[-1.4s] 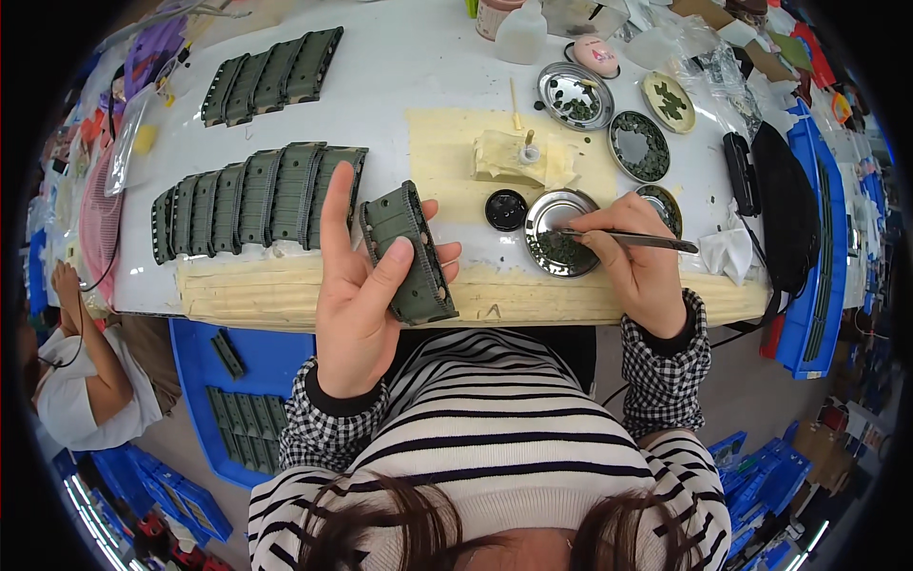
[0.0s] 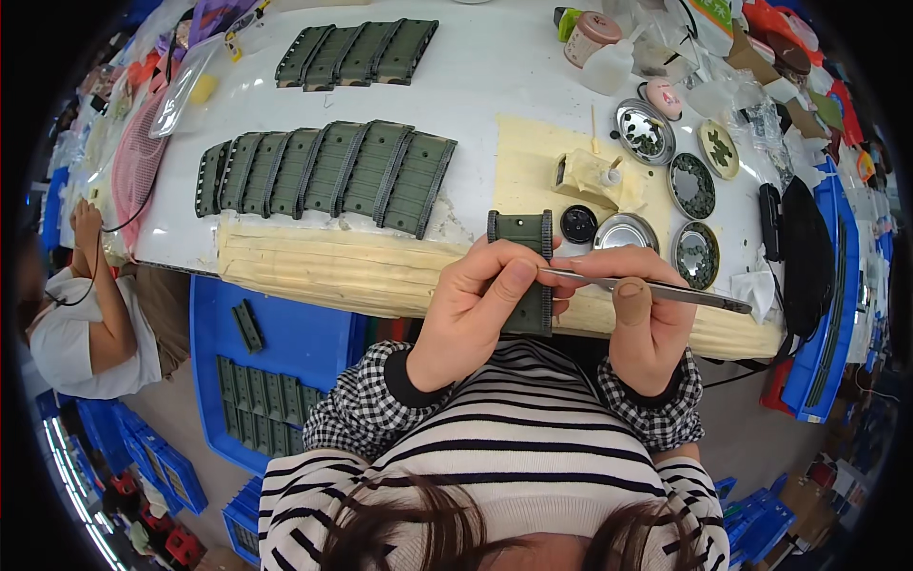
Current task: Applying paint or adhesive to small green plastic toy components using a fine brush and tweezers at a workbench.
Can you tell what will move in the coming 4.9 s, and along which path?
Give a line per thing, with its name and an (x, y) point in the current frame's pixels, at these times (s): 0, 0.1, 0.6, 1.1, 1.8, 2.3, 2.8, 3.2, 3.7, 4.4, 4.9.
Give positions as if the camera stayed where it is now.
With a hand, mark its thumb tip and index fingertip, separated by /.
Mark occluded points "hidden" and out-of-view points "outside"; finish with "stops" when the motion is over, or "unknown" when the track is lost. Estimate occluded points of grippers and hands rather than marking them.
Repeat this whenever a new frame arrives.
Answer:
metal tweezers: (645, 288) (644, 291) (645, 290) (662, 256) (647, 251) (664, 266) (652, 253) (648, 253) (662, 268) (637, 307) (631, 311)
green ribbed plastic panel: (521, 271) (520, 273) (521, 276) (474, 256) (457, 241) (458, 242) (461, 241) (459, 240) (465, 246) (478, 250) (476, 251)
green ribbed plastic panel: (418, 183) (418, 183) (418, 183) (425, 178) (440, 172) stops
left hand: (522, 265)/(548, 277) (522, 265)/(550, 280) (525, 268)/(550, 282) (490, 272)/(439, 183) (479, 242)/(471, 186) (464, 234)/(467, 189) (462, 229)/(468, 185) (471, 235)/(468, 195) (466, 236)/(467, 201) (479, 242)/(487, 207) (480, 243)/(486, 210)
right hand: (613, 281)/(579, 264) (612, 282)/(578, 265) (612, 280)/(576, 268) (640, 235)/(616, 226) (606, 232)/(596, 225) (630, 246)/(614, 234) (612, 233)/(600, 228) (608, 234)/(600, 227) (626, 247)/(611, 237) (593, 295)/(569, 273) (580, 295)/(563, 276)

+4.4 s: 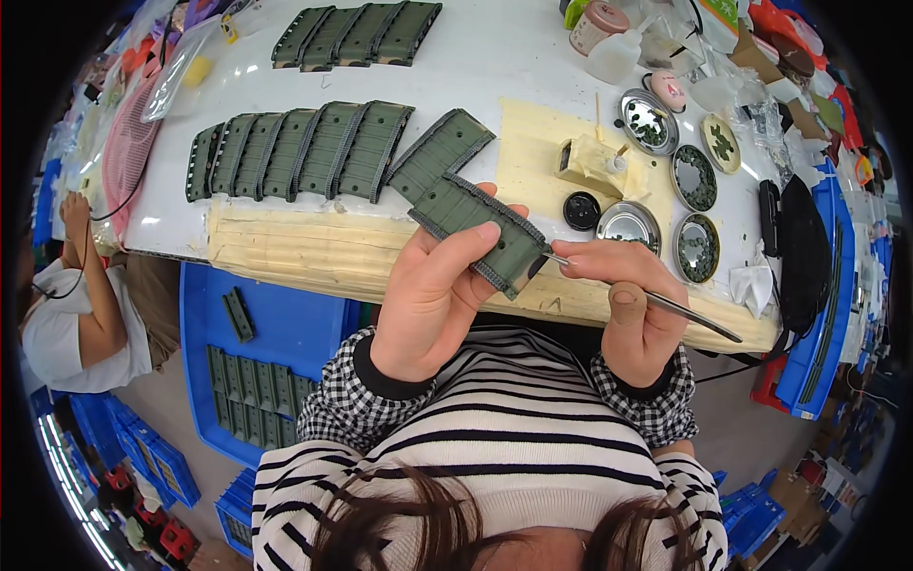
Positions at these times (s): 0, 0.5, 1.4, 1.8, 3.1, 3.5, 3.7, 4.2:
metal tweezers: (645, 295) (638, 300) (637, 305) (634, 314) (644, 319) stops
right hand: (601, 282)/(576, 259) (586, 283)/(569, 263) (586, 293)/(569, 264) (575, 301)/(565, 268) (595, 302)/(581, 274) (594, 301)/(576, 274) (590, 299)/(574, 271) (574, 302)/(570, 270)

